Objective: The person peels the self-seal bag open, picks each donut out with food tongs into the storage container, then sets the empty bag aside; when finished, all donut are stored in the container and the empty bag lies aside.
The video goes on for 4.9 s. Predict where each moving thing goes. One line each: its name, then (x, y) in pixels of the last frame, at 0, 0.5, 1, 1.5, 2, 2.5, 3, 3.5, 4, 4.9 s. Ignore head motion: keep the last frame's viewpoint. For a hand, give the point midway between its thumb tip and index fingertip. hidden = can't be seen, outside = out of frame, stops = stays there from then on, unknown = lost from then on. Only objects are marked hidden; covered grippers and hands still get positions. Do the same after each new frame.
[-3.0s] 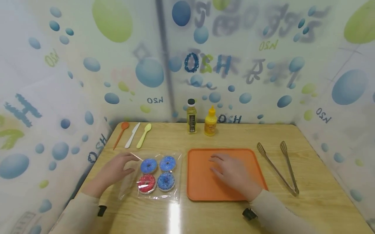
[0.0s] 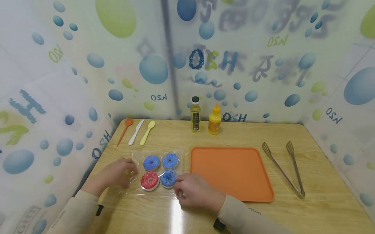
right hand: (176, 197) (177, 194) (183, 190) (174, 183) (179, 180) (186, 180) (178, 168) (174, 169) (177, 168) (190, 168)

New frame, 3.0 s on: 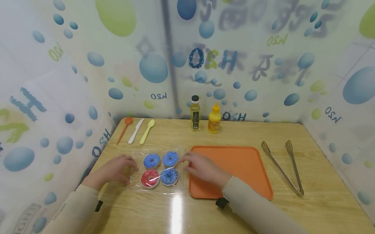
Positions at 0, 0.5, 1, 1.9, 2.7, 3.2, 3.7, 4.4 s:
clear plastic self-seal bag: (158, 170) (159, 171) (159, 171) (160, 170) (162, 170) (164, 170) (167, 171) (168, 169)
left hand: (130, 177) (131, 177) (130, 178) (131, 178) (132, 179) (134, 179) (136, 176) (167, 163)
right hand: (178, 166) (174, 167) (177, 166) (189, 167) (184, 160) (194, 161) (194, 160) (191, 172)

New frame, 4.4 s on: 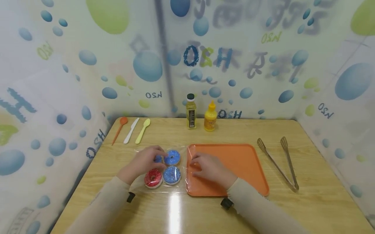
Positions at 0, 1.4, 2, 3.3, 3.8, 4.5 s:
right hand: (188, 171) (190, 170) (182, 169) (184, 170) (185, 179) (186, 179)

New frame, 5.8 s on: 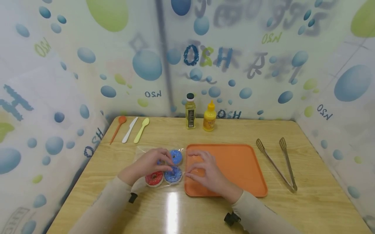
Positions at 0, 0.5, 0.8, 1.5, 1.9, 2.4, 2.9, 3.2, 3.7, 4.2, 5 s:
left hand: (170, 169) (171, 164) (170, 164) (170, 161) (171, 161) (169, 158) (166, 160) (167, 160) (167, 157) stops
right hand: (184, 175) (190, 172) (190, 174) (190, 174) (190, 174) (190, 174) (190, 174) (190, 174) (191, 174) (213, 168) (277, 160)

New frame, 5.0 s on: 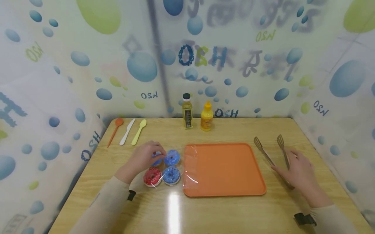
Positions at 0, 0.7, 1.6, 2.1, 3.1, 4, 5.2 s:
metal food tongs: (278, 161) (277, 154) (222, 163) (212, 162) (200, 159) (225, 163) (266, 159)
blue frosted donut: (172, 157) (172, 157) (172, 157) (172, 157) (172, 158) (194, 159) (234, 154)
right hand: (275, 158) (279, 159) (227, 165) (214, 164) (202, 161) (229, 165) (271, 162)

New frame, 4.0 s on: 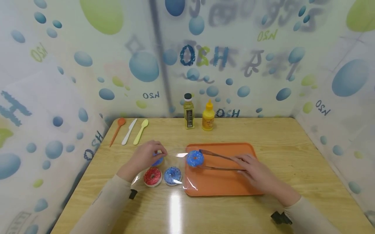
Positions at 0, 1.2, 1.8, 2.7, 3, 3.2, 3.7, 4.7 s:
metal food tongs: (226, 163) (268, 159) (262, 160) (218, 163) (211, 166) (208, 168) (206, 167) (201, 169)
blue frosted donut: (195, 159) (235, 154) stops
right hand: (230, 165) (272, 162) (266, 162) (224, 164) (216, 165) (213, 166) (210, 167) (205, 167)

